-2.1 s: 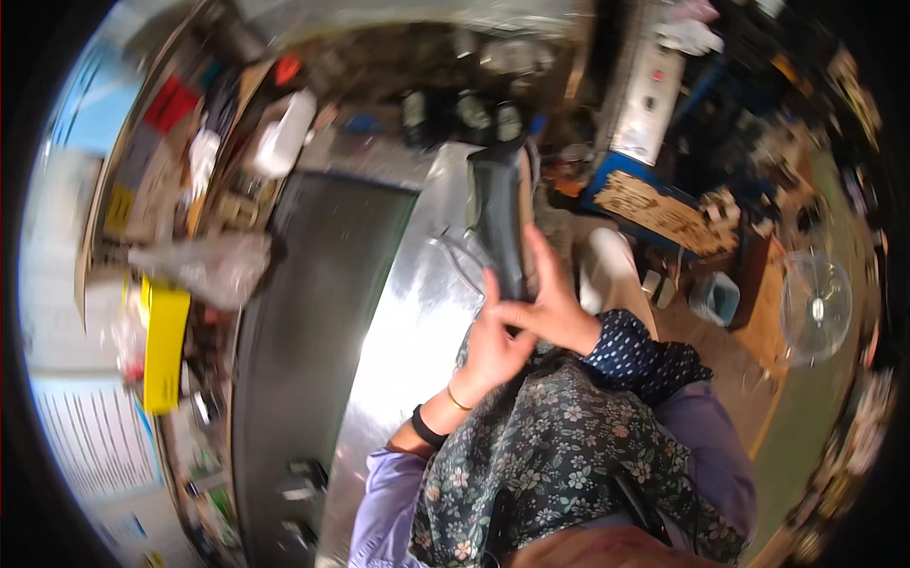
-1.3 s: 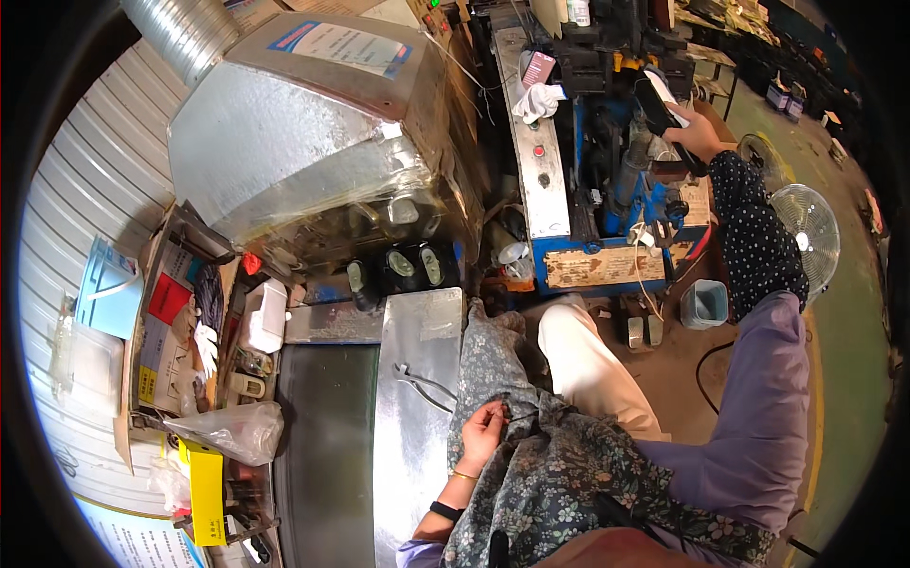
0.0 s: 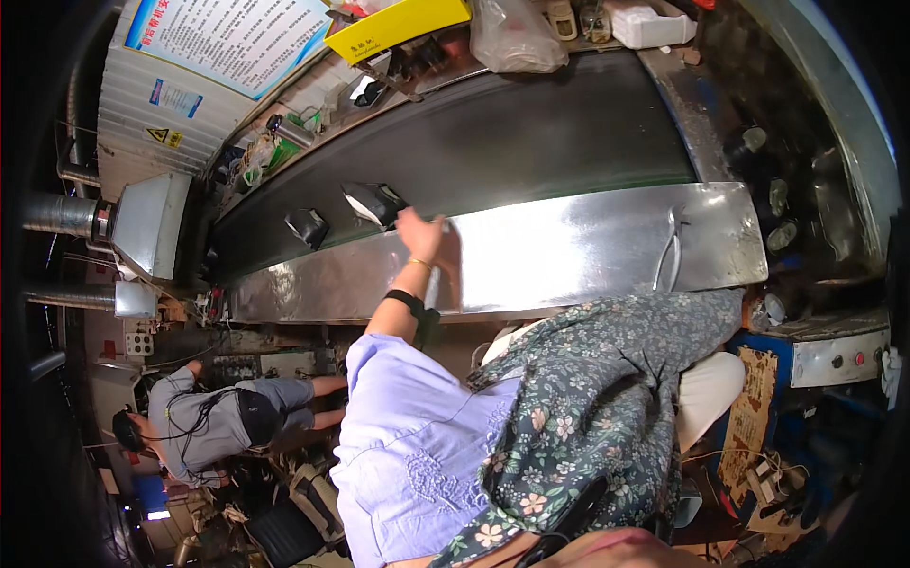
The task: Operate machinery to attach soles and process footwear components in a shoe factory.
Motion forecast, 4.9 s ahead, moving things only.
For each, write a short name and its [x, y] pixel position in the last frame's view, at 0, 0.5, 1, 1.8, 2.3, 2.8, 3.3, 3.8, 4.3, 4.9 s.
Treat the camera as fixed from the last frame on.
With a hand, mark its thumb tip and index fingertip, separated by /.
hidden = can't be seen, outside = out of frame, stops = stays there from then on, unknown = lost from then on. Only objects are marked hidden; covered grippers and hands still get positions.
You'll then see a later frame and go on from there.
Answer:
black leather shoe with white insole: [373, 204] [408, 183] [550, 182] [681, 382] [682, 364] [664, 366] [668, 371] [668, 336] [676, 340] [642, 246]
left hand: [438, 215]/[418, 210] [407, 196]/[386, 179] [537, 217]/[530, 207] [698, 359]/[724, 315] [710, 333]/[724, 301] [691, 335]/[702, 312] [695, 342]/[703, 317] [695, 295]/[677, 295] [676, 327]/[676, 303] [590, 323]/[617, 301]

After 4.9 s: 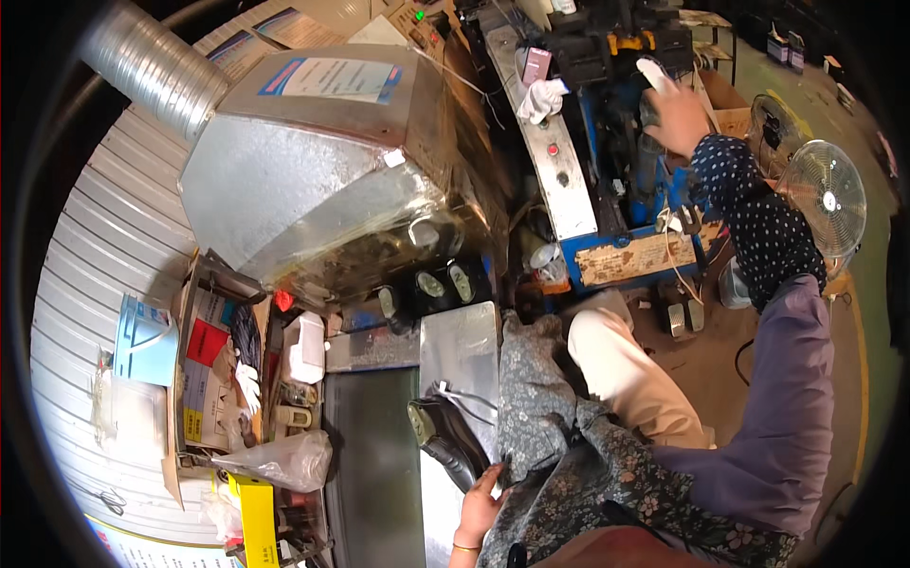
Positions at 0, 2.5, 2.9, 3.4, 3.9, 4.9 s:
black leather shoe with white insole: [658, 88] [419, 291] stops
black leather shoe with white insole: [449, 440] [454, 441] [454, 441] [454, 441] [446, 433] [497, 363]
left hand: [513, 488]/[496, 465] [431, 286]/[424, 274] [435, 376]/[426, 361] [457, 474]/[449, 466] [482, 453]/[470, 443] [508, 404]/[495, 376]
right hand: [649, 133]/[650, 104] [573, 362]/[562, 354] [600, 279]/[590, 268] [607, 358]/[593, 346] [612, 381]/[597, 371] [530, 402]/[510, 341]

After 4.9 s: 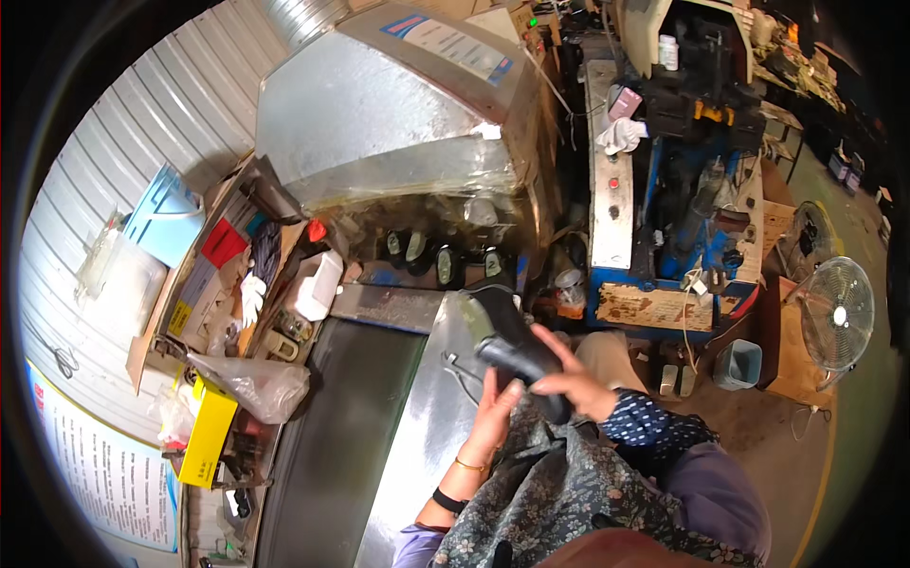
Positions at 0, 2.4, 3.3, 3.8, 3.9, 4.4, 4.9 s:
black leather shoe with white insole: [515, 348] hidden [726, 136] stops
black leather shoe with white insole: hidden [299, 560] [328, 435] [352, 425] [352, 420] [557, 407] [554, 406]
left hand: [513, 389]/[506, 361] [347, 560]/outside [363, 442]/[349, 428] [355, 449]/[339, 452] [355, 432]/[359, 443] [500, 398]/[497, 371] [526, 396]/[502, 366]

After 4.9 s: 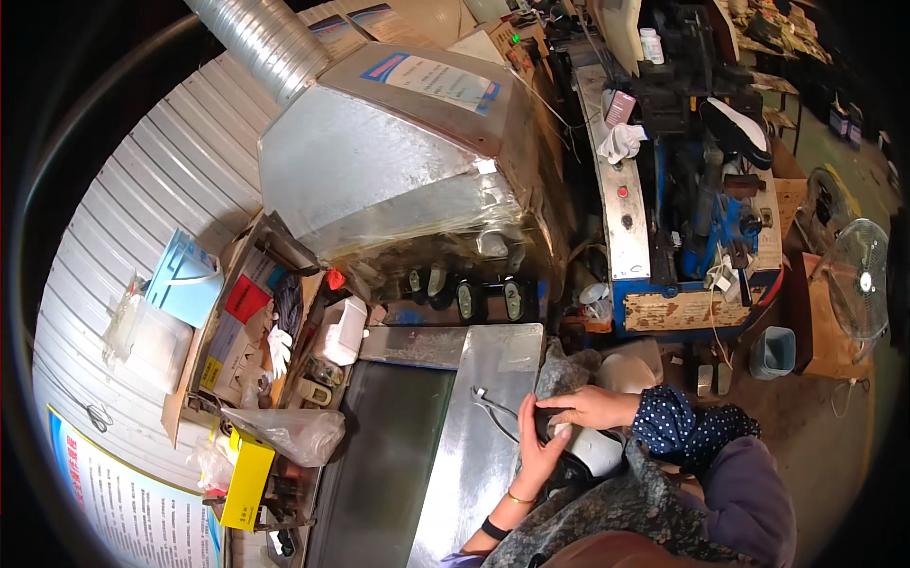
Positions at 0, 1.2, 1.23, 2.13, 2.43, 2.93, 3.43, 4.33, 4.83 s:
black leather shoe with white insole: [735, 131] [735, 131] [735, 131] [735, 131] [735, 131] [735, 131] [740, 153] [485, 325] [489, 285]
black leather shoe with white insole: [583, 442] [602, 440] [602, 437] [568, 434] [576, 424] [500, 435] [485, 438] [497, 451] [497, 451]
left hand: [561, 424]/[535, 398] [565, 399]/[551, 388] [565, 396]/[551, 386] [534, 391]/[529, 399] [551, 420]/[532, 411] [502, 449]/[488, 438] [526, 467]/[509, 451] [451, 336]/[461, 337] [496, 299]/[482, 291]
right hand: [557, 418]/[539, 405] [585, 410]/[603, 417] [585, 406]/[605, 412] [562, 421]/[572, 408] [574, 418]/[573, 408] [578, 366]/[568, 362] [743, 195]/[750, 153] [612, 392]/[607, 368] [628, 400]/[623, 392]

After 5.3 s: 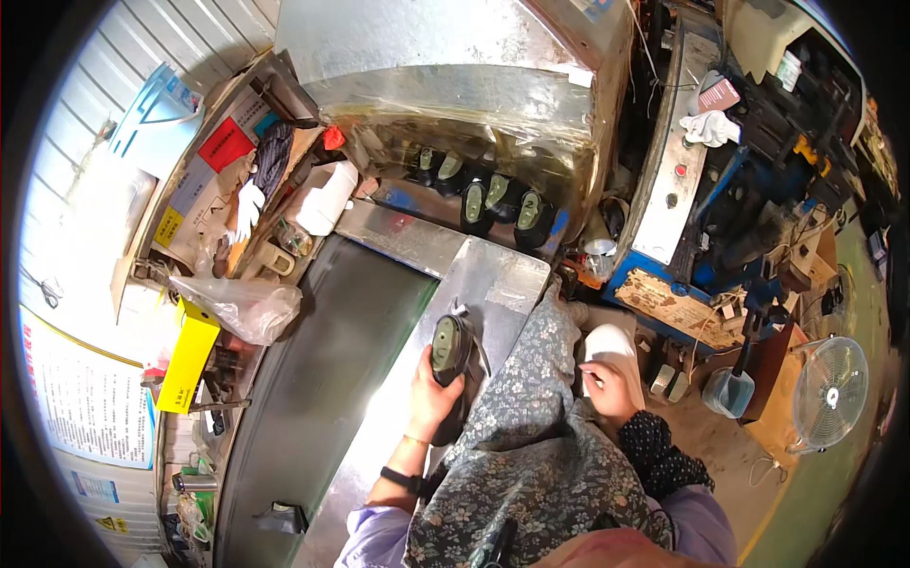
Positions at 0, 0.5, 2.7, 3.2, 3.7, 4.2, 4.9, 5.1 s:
black leather shoe with white insole: [452, 372] [539, 342] hidden hidden hidden [820, 220] stops
black leather shoe with white insole: [282, 518] [282, 518] [282, 518] [277, 467] [317, 430] [550, 447] [558, 406] [546, 413]
left hand: [461, 377]/[427, 345] [527, 362]/[502, 315] [307, 480]/[295, 484] [298, 473]/[275, 466] [325, 437]/[333, 441] [545, 406]/[528, 349] [547, 357]/[531, 325] [543, 368]/[536, 344]
right hand: [587, 375]/[584, 368] [572, 386]/[575, 322] unknown

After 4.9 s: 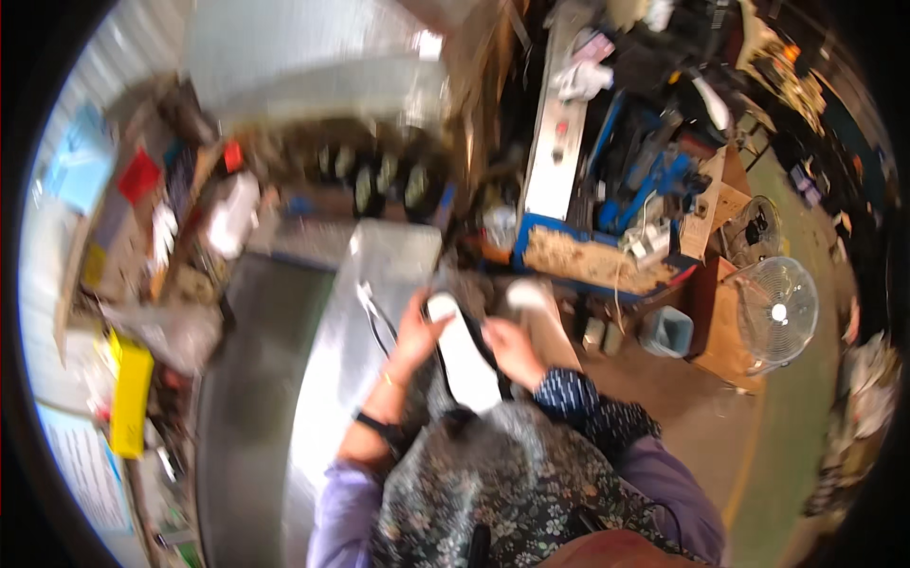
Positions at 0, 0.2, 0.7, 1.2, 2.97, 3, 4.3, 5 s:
black leather shoe with white insole: [708, 108] [708, 108] [708, 108] [708, 108] [704, 136] [703, 137] [316, 205] [329, 197]
black leather shoe with white insole: [464, 355] [463, 369] [459, 358] [468, 370] [366, 363] [368, 361] [353, 325] [354, 319]
right hand: [482, 334]/[481, 325] [489, 337]/[482, 339] [468, 333]/[478, 331] [483, 369]/[492, 350] [695, 165]/[715, 139] [694, 167]/[715, 140] [534, 319]/[529, 304] [497, 312]/[492, 305]

